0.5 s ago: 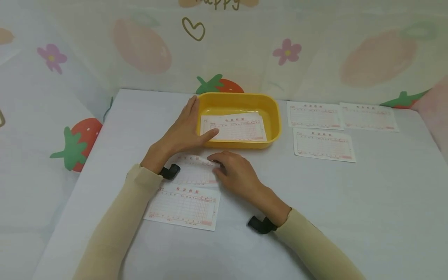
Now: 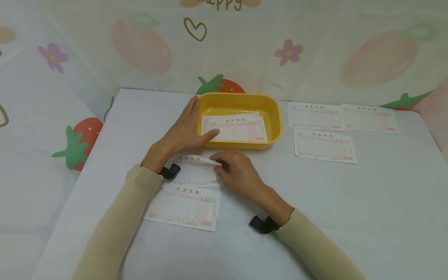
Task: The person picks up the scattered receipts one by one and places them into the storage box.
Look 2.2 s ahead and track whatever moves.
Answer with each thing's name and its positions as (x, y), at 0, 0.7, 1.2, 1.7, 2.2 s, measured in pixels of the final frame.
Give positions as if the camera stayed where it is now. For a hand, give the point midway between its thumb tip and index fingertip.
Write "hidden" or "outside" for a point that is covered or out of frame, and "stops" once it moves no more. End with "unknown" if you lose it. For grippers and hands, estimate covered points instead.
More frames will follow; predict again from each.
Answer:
white receipt with red print: (196, 170) (200, 170) (202, 168) (205, 171) (221, 164)
right hand: (212, 163) (216, 163) (218, 161) (223, 161) (240, 151)

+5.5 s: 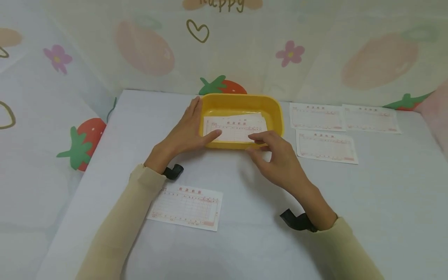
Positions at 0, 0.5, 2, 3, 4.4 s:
white receipt with red print: (186, 208) (186, 208) (185, 207) (200, 203) (246, 147)
right hand: (244, 146) (224, 168) (206, 201) (219, 191) (269, 140)

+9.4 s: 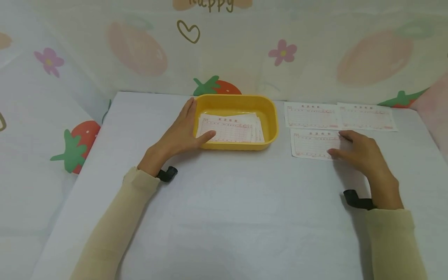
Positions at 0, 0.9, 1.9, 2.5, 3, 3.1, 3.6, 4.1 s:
white receipt with red print: (320, 145) (321, 143) (319, 140) (320, 125) (290, 118) (280, 117) (250, 119) (242, 127)
right hand: (325, 143) (329, 138) (332, 137) (339, 129) (310, 120) (300, 118) (268, 114) (269, 112)

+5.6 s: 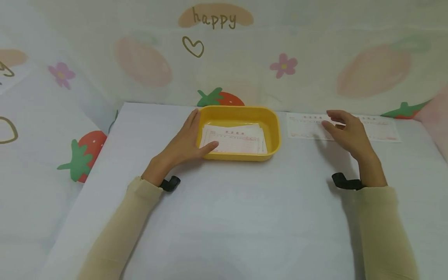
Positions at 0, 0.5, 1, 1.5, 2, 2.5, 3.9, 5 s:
white receipt with red print: (311, 127) (311, 127) (311, 127) (311, 127) (312, 126) (312, 126) (316, 123) (284, 118)
right hand: (315, 119) (318, 119) (317, 125) (317, 125) (320, 125) (323, 123) (330, 122) (299, 118)

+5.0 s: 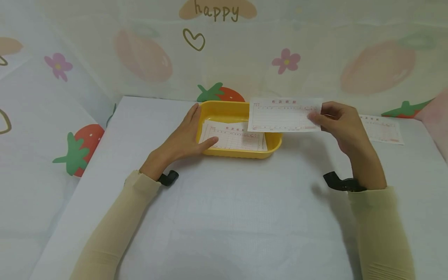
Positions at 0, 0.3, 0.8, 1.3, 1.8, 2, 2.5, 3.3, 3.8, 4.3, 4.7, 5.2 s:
white receipt with red print: (285, 115) (260, 125) (236, 131) (234, 139) stops
right hand: (301, 116) (280, 122) (252, 127) (253, 124) (276, 121) (282, 120) (293, 123) (306, 128) (320, 127) (346, 122) (363, 117) (378, 123)

